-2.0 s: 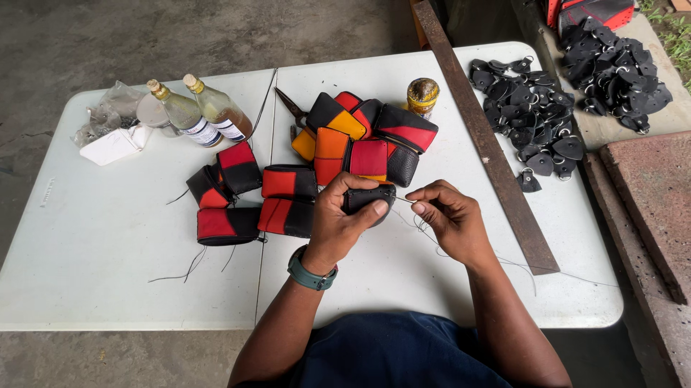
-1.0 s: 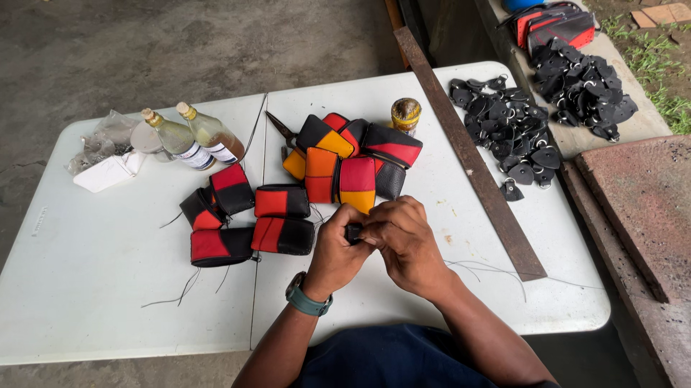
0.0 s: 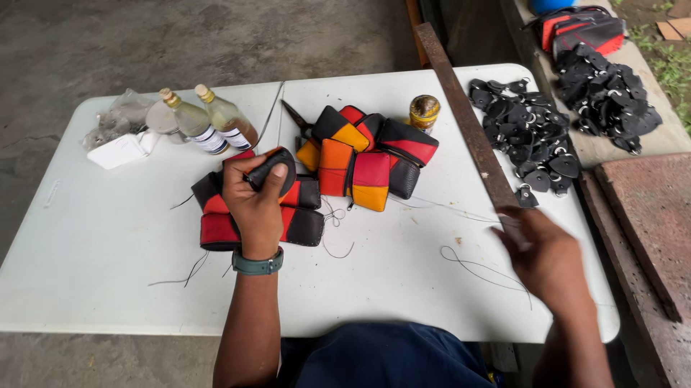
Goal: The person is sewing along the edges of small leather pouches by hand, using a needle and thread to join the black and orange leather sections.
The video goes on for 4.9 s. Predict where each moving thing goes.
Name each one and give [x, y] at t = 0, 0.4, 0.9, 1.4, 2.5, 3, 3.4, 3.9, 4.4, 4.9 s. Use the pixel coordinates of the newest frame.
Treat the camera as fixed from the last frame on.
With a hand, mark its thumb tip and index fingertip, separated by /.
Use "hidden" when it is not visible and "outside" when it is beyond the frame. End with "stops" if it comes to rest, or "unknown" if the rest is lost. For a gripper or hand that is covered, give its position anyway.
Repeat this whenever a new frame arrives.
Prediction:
black and orange leather pouch: [271, 171] [338, 188] [338, 189] [358, 200] [386, 219] [383, 222] [374, 225] [395, 223] [294, 183] [351, 194]
sewing needle with thread: [507, 220] hidden hidden hidden [409, 207] [383, 212] [435, 210] [498, 207] [559, 204] [463, 210]
left hand: [283, 168]/[267, 162] [332, 182]/[324, 174] [350, 183]/[339, 177] [371, 194]/[362, 186] [387, 202]/[387, 197] [391, 219]/[387, 206] [397, 230]/[390, 212] [399, 232]/[400, 213] [286, 172]/[284, 163] [344, 187]/[344, 178]
right hand: [507, 232]/[515, 212] [395, 219]/[404, 208] [365, 206]/[365, 205] [418, 223]/[403, 219] [415, 212]/[411, 206] [410, 216]/[412, 206] [403, 230]/[396, 211] [372, 257]/[372, 255] [541, 209]/[547, 204] [362, 201]/[374, 192]

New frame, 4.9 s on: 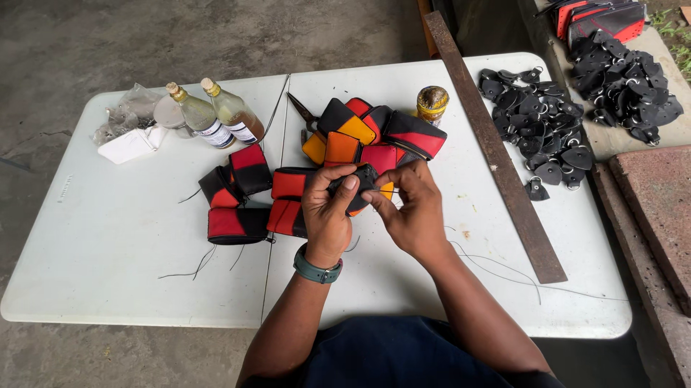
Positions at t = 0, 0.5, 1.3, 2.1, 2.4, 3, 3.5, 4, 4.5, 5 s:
black and orange leather pouch: [357, 188] [352, 191] [363, 198] [361, 187] [356, 191] [365, 185] [366, 182] [358, 183] [347, 175] [339, 170]
sewing needle with thread: [472, 204] [381, 209] [463, 179] [384, 222] [380, 227] [381, 230] [380, 229] [376, 231] [378, 228] [385, 222]
left hand: [351, 181]/[351, 172] [369, 186]/[364, 181] [374, 204]/[364, 186] [364, 216]/[355, 202] [362, 224]/[353, 212] [365, 226]/[356, 214] [358, 218]/[346, 204] [354, 222]/[341, 210] [347, 213]/[334, 202] [340, 207]/[328, 195]
right hand: [369, 195]/[381, 186] [384, 222]/[374, 217] [444, 197]/[437, 179] [391, 234]/[379, 221] [386, 235]/[373, 227] [389, 239]/[379, 233] [387, 248]/[375, 224] [383, 242]/[369, 227] [383, 240]/[374, 232] [388, 236]/[378, 217]

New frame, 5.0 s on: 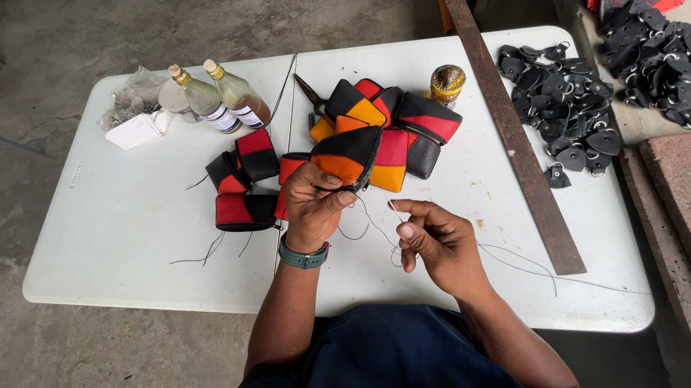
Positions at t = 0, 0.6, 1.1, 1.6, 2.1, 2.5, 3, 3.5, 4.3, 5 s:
black and orange leather pouch: [348, 157] [362, 167] [360, 175] [360, 172] [378, 182] [384, 185] [386, 182] [380, 181] [376, 193] [272, 152]
sewing needle with thread: [396, 212] [383, 214] [380, 217] [381, 222] [385, 218] [400, 222] [409, 202] [409, 203] [413, 207] [650, 174]
left hand: [349, 196]/[336, 184] [361, 209]/[348, 197] [359, 215]/[348, 202] [364, 212]/[352, 202] [379, 220]/[370, 209] [391, 228]/[383, 217] [396, 226]/[390, 214] [396, 236]/[389, 209] [408, 208]/[411, 202] [298, 157]/[299, 149]
right hand: [399, 228]/[389, 207] [392, 225]/[376, 214] [391, 229]/[376, 220] [390, 235]/[375, 227] [388, 231]/[384, 227] [402, 233]/[398, 226] [416, 217]/[410, 218] [417, 209]/[407, 196] [413, 208]/[412, 204] [639, 183]/[639, 188]

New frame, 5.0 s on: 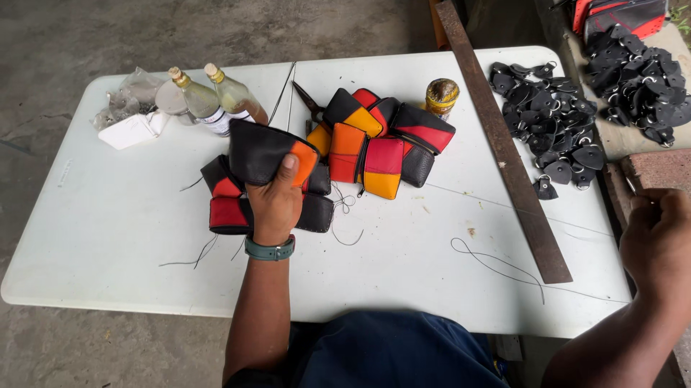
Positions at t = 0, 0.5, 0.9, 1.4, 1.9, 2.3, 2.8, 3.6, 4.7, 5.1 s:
black and orange leather pouch: [272, 155] [337, 171] [358, 172] [389, 206] [360, 163] [331, 149] [343, 157] [355, 163] [370, 174] [372, 173]
sewing needle with thread: [631, 188] [532, 185] [453, 182] [444, 196] [437, 209] [431, 218] [388, 187] [389, 189] [413, 164] [419, 188]
left hand: [297, 161]/[298, 153] [354, 204]/[351, 169] [391, 199]/[387, 192] [414, 236]/[401, 222] [379, 180]/[371, 160] [357, 163]/[349, 149] [372, 165]/[367, 157] [377, 171]/[376, 167] [392, 216]/[369, 194] [397, 202]/[397, 178]
right hand: [621, 196]/[621, 201] [366, 204]/[376, 196] [434, 189]/[421, 199] [453, 170]/[444, 185] [394, 257]/[392, 253] [428, 220]/[415, 204] [390, 204]/[385, 191] [391, 197]/[387, 189] [429, 188]/[422, 193] [428, 194]/[423, 199]

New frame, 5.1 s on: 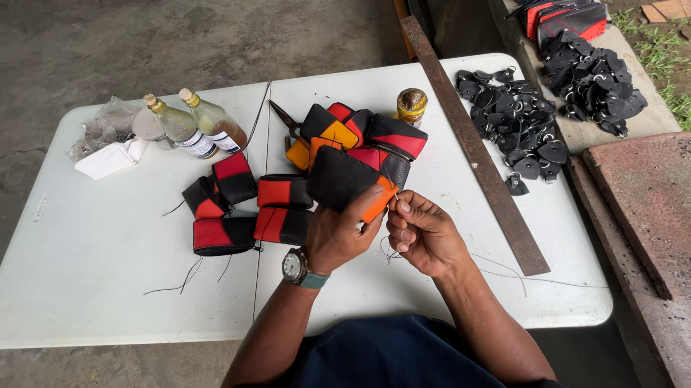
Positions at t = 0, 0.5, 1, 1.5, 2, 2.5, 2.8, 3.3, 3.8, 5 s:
black and orange leather pouch: [350, 184] [364, 180] [367, 175] [377, 183] [348, 188] [336, 194] [341, 207] [364, 207] [357, 207] [373, 181]
sewing needle with thread: [396, 195] [409, 196] [418, 191] [428, 186] [475, 176] [447, 192] [431, 201] [406, 216] [403, 238] [433, 173]
left hand: [376, 210]/[374, 187] [387, 215]/[405, 203] [389, 211]/[403, 209] [397, 223]/[403, 226] [369, 206]/[357, 198] [342, 211]/[329, 197] [339, 228]/[326, 210] [354, 236]/[346, 214] [366, 230]/[355, 217] [376, 195]/[363, 175]
right hand: [406, 200]/[401, 205] [415, 193]/[411, 203] [448, 202]/[436, 189] [429, 192]/[417, 194] [499, 160]/[494, 164] [476, 201]/[479, 189] [532, 160]/[538, 152] [401, 225]/[405, 201] [395, 228]/[392, 228] [427, 169]/[419, 175]

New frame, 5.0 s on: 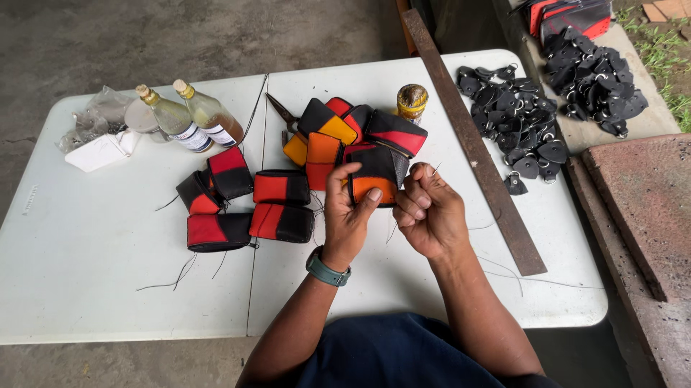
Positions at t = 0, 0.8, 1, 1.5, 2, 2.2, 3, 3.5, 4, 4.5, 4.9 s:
black and orange leather pouch: [373, 178] [337, 184] [360, 209] [312, 169] [325, 168] [329, 171] [330, 182] [340, 181] [342, 182] [353, 183] [366, 181]
sewing needle with thread: [434, 171] [396, 149] [399, 148] [434, 193] [381, 189] [379, 181] [379, 183] [380, 197] [381, 177] [394, 181] [408, 181]
left hand: [375, 192]/[362, 172] [375, 196]/[370, 187] [362, 205]/[369, 183] [336, 171]/[331, 165] [346, 173]/[344, 163] [350, 177]/[349, 165] [360, 184]/[359, 176] [361, 184]/[355, 170] [362, 186]/[368, 178] [371, 188]/[371, 173] [368, 210]/[358, 183]
right hand: [428, 167]/[420, 173] [416, 158]/[408, 167] [423, 156]/[415, 165] [434, 198]/[421, 187] [387, 195]/[379, 185] [389, 190]/[381, 179] [386, 194]/[380, 184] [387, 197]/[380, 196] [391, 198]/[388, 199] [386, 236]/[414, 177] [384, 204]/[391, 174]

